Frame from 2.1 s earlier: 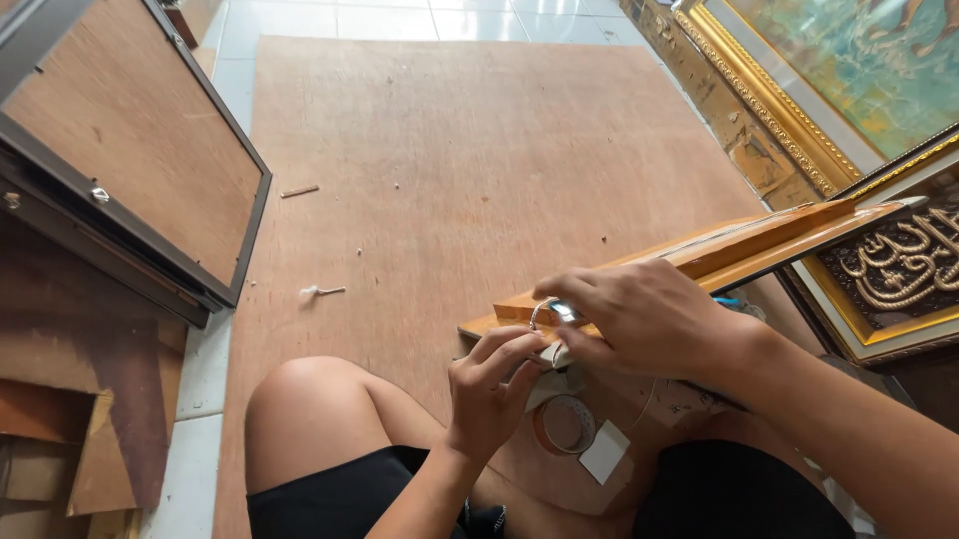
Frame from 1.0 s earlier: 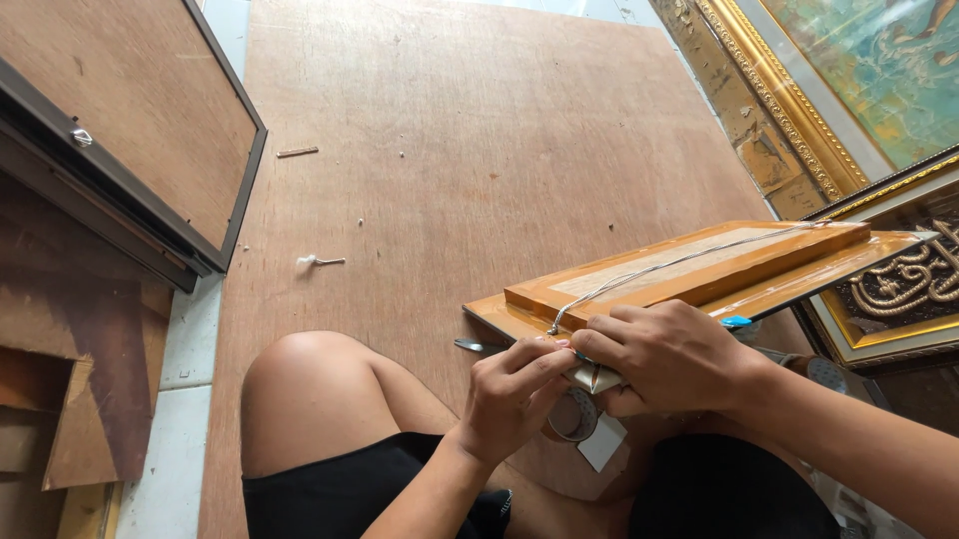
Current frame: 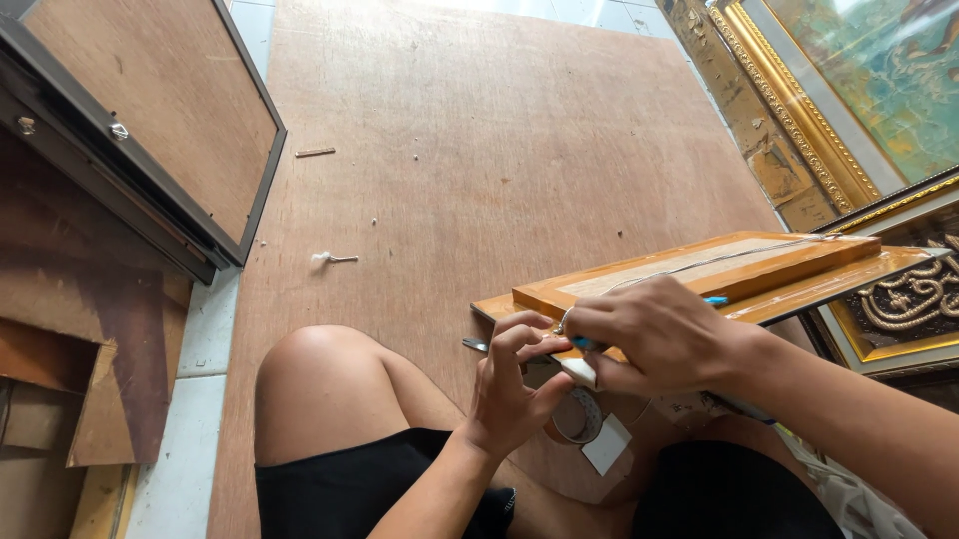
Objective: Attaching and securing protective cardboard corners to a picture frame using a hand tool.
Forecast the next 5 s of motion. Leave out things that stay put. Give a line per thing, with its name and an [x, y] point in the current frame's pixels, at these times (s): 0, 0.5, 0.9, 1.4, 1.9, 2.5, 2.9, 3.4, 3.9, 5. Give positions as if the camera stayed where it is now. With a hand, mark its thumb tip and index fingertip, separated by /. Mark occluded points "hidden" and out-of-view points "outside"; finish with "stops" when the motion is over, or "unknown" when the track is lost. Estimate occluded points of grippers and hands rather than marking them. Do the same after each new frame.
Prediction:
black and gold picture frame: [698, 281] [692, 281] [695, 283] [717, 275] [751, 241] [698, 223] [735, 124] outside [688, 106] [573, 165]
blue metal stapler: [587, 343] [571, 359] [571, 364] [606, 328] [740, 247] [683, 191] [838, 55] outside [859, 260] [742, 313]
cardboard corner piece: [578, 368] [590, 375] [589, 378] [597, 358] [594, 265] [544, 181] outside hidden hidden hidden
left hand: [577, 375]/[536, 335] [572, 370]/[555, 323] [569, 375]/[562, 333] [580, 357]/[542, 305] [575, 276]/[567, 266] [511, 229]/[477, 207] [493, 222]/[437, 210] outside [765, 94]/[765, 54] [796, 170]/[711, 196]
right hand: [594, 358]/[588, 345] [601, 394]/[553, 341] [600, 395]/[573, 353] [596, 385]/[564, 290] [716, 264]/[721, 239] [693, 207]/[677, 169] [828, 71]/[821, 64] outside [852, 247]/[864, 245] [723, 289]/[738, 304]

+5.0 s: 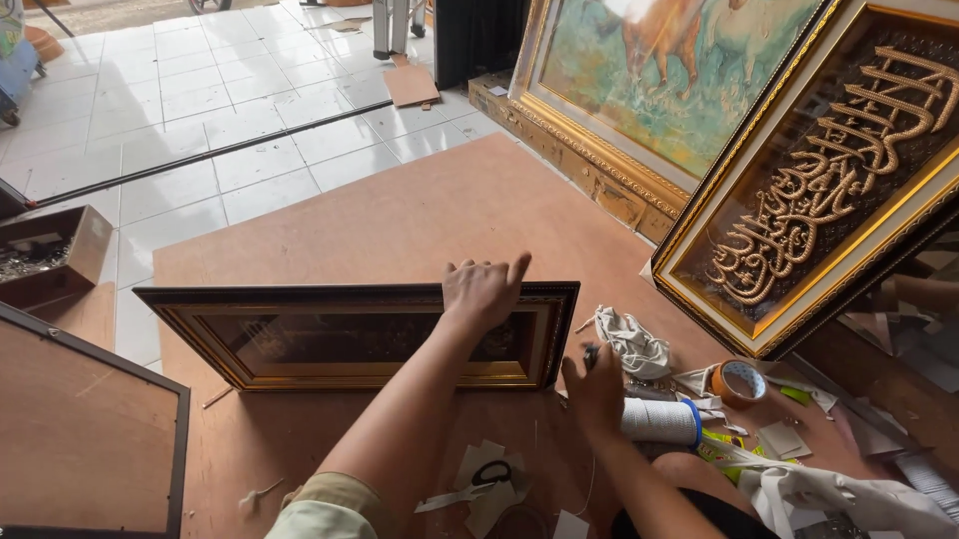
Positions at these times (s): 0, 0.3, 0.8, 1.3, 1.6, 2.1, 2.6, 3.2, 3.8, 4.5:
black and gold picture frame: [375, 337] [378, 338] [381, 347] [400, 349] [398, 347] [397, 341] [397, 341] [394, 338] [384, 346] [368, 382]
blue metal stapler: [589, 362] [497, 436] [536, 397] [591, 372] [590, 366] [610, 338] [568, 334] [587, 333] [588, 360] [620, 394]
cardboard corner piece: hidden hidden [501, 423] [568, 322] [563, 314] [568, 298] [564, 294] [561, 295] [561, 305] [580, 371]
left hand: [533, 257]/[507, 289] [517, 272]/[500, 309] [516, 285]/[498, 310] [569, 286]/[547, 314] [560, 337]/[551, 305] [565, 311]/[542, 300] [564, 307]/[548, 296] [563, 309]/[549, 300] [562, 319]/[547, 314] [576, 382]/[564, 366]
right hand: [562, 353]/[585, 354] [488, 449]/[494, 430] [522, 408]/[525, 410] [577, 331]/[581, 332] [578, 322]/[581, 322] [582, 314]/[597, 322] [562, 349]/[581, 301] [566, 324]/[578, 299] [566, 319]/[568, 316] [611, 359]/[602, 381]

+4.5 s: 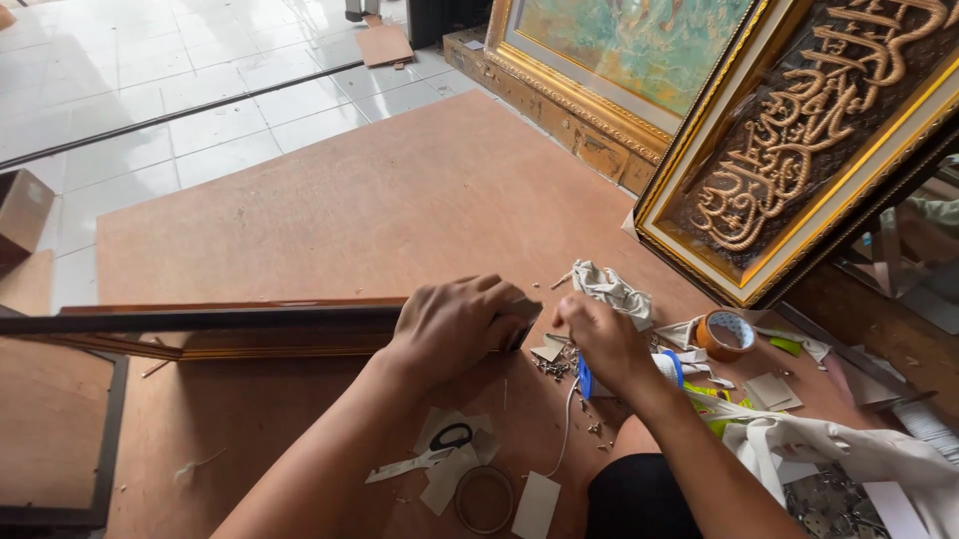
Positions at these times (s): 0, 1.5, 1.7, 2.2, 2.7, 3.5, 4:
black and gold picture frame: [270, 329] [296, 381] [293, 383] [293, 389] [291, 393] [291, 387] [289, 325]
blue metal stapler: [572, 338] [551, 400] [549, 401] [566, 397] [544, 411] [548, 392] [577, 323]
cardboard corner piece: [521, 311] [537, 424] [538, 423] [536, 432] [535, 437] [533, 427] [520, 314]
left hand: [517, 323]/[504, 306] [517, 415]/[530, 390] [518, 416]/[530, 388] [531, 437]/[526, 401] [516, 442]/[525, 404] [510, 429]/[511, 411] [504, 318]/[494, 303]
right hand: [560, 300]/[555, 326] [512, 441]/[537, 375] [514, 441]/[537, 377] [566, 424]/[545, 373] [510, 456]/[519, 388] [535, 419]/[529, 364] [536, 329]/[547, 305]

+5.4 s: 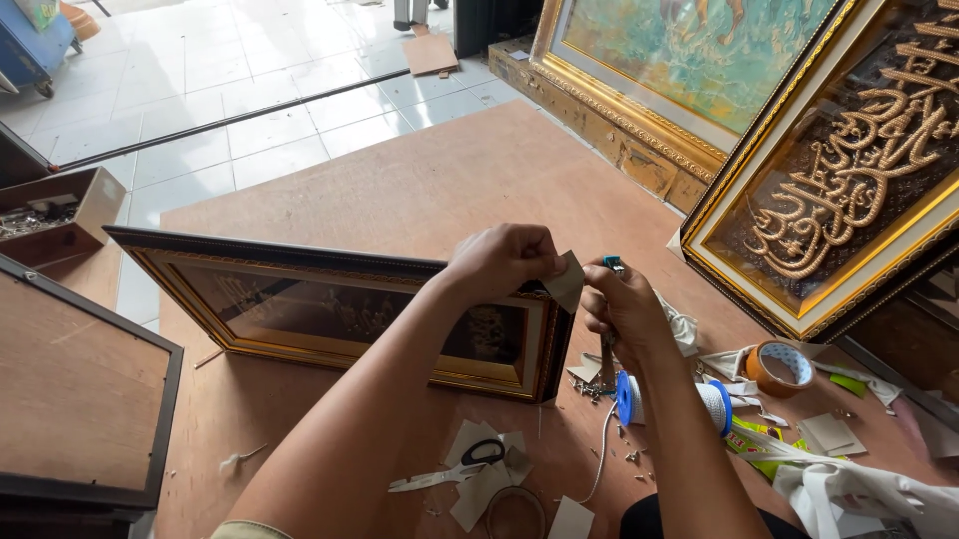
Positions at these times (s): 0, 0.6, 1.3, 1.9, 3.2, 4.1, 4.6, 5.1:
black and gold picture frame: [367, 314] [363, 316] [363, 317] [372, 319] [370, 325] [336, 372] [326, 389] [320, 391]
blue metal stapler: [610, 314] [610, 276] [596, 293] [601, 287] [655, 312] [582, 396] [571, 431] [570, 433]
cardboard corner piece: [565, 281] [559, 282] [563, 284] [564, 284] [574, 306] [570, 425] [567, 455] [567, 454]
left hand: [551, 269]/[548, 274] [562, 257]/[554, 272] [552, 257]/[561, 264] [566, 260]/[562, 254] [568, 303]/[561, 287] [555, 430]/[559, 410] [549, 457]/[557, 437] [546, 458]/[556, 427]
right hand: [584, 270]/[587, 269] [579, 263]/[590, 250] [558, 288]/[565, 271] [569, 270]/[571, 276] [657, 251]/[643, 238] [567, 439]/[552, 380] [549, 459]/[545, 419] [550, 454]/[550, 424]

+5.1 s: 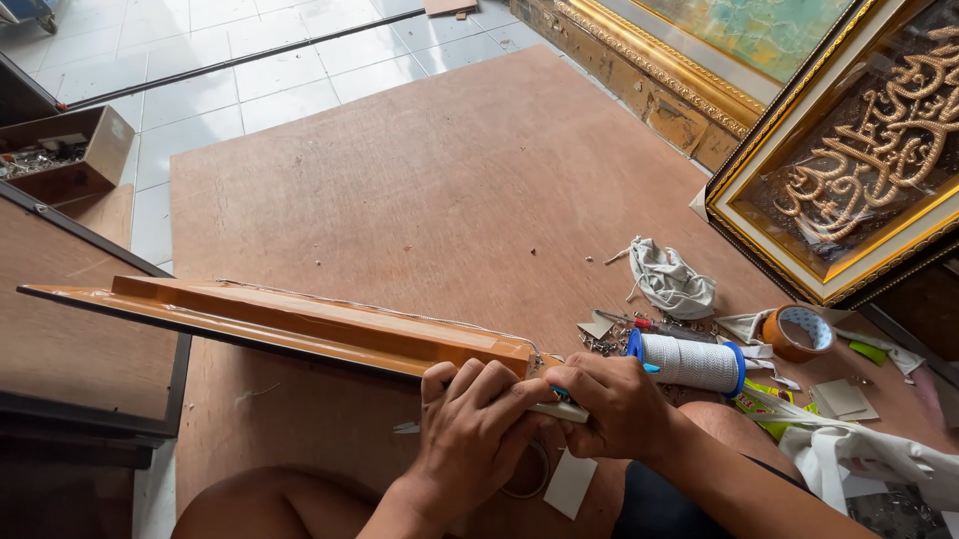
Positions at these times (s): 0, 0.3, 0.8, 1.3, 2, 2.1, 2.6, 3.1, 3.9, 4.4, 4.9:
black and gold picture frame: [307, 338] [302, 343] [304, 342] [301, 334] [336, 287] [346, 288] [362, 265] [443, 239] [478, 230] [542, 235] [540, 231]
blue metal stapler: [566, 391] [572, 382] [553, 395] [546, 391] [622, 289] [628, 287] [671, 203] [575, 285] [497, 365] [496, 375] [497, 375]
cardboard corner piece: [562, 412] [557, 421] [556, 420] [555, 407] [573, 304] [571, 294] [629, 200] [640, 86] [660, 63] [723, 61] [709, 57]
left hand: [539, 415]/[552, 384] [538, 419]/[544, 404] [540, 424]/[528, 355] [534, 408]/[545, 354] [484, 324]/[488, 237] [390, 291]/[390, 233] [293, 235]/[260, 213] [415, 223]/[398, 206] [307, 288]/[301, 255] [414, 296]/[416, 288] [412, 284]/[416, 284]
right hand: [544, 411]/[545, 381] [568, 434]/[540, 365] [546, 422]/[523, 378] [535, 405]/[529, 376] [579, 317]/[584, 263] [583, 304]/[591, 267] [630, 200]/[639, 201] [557, 293]/[557, 270] [488, 373]/[501, 361] [494, 390]/[499, 372] [485, 402]/[492, 379]

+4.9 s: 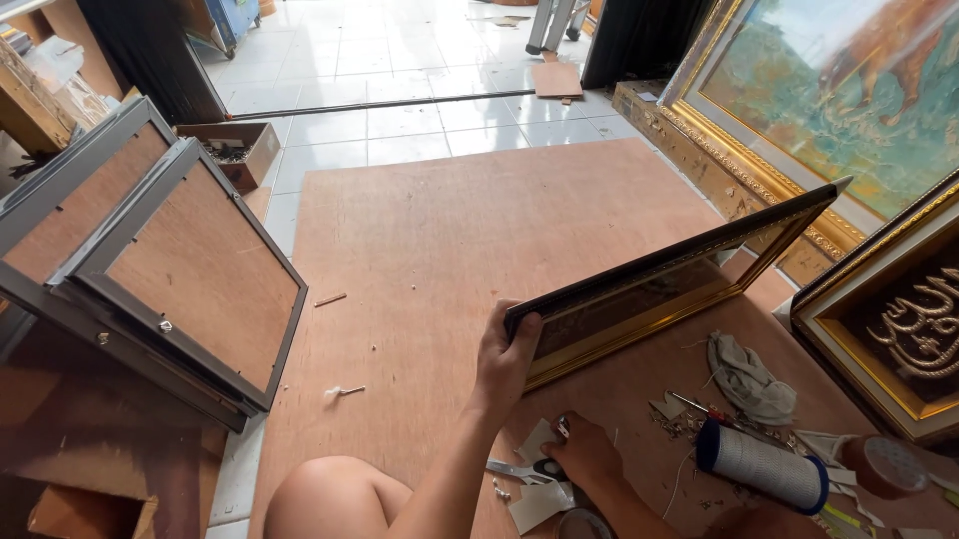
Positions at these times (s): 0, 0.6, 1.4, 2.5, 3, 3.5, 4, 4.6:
black and gold picture frame: [659, 295] [656, 289] [658, 288] [655, 285] [647, 284] [650, 280] [645, 283] [649, 274]
blue metal stapler: [563, 428] [615, 388] [566, 326] [579, 325] [573, 313] [556, 344] [548, 348] [566, 324]
cardboard corner piece: [842, 184] [818, 175] [813, 185] [801, 183] [794, 185] [795, 176] [778, 178] [757, 189]
cardboard corner piece: hidden [569, 383] [530, 342] [522, 334] [519, 325] [517, 317] [510, 318] [529, 345]
left hand: [535, 317]/[535, 319] [536, 316]/[539, 306] [556, 352]/[533, 317] [541, 345]/[526, 333] [541, 334]/[524, 325] [535, 328]/[521, 322] [526, 329]/[515, 321] [529, 359]/[526, 325]
right hand: [549, 451]/[557, 431] [593, 386]/[592, 371] [540, 330]/[534, 310] [530, 331]/[538, 314] [529, 322]/[542, 308] [542, 327]/[525, 310] [543, 337]/[518, 311] [550, 347]/[546, 304]

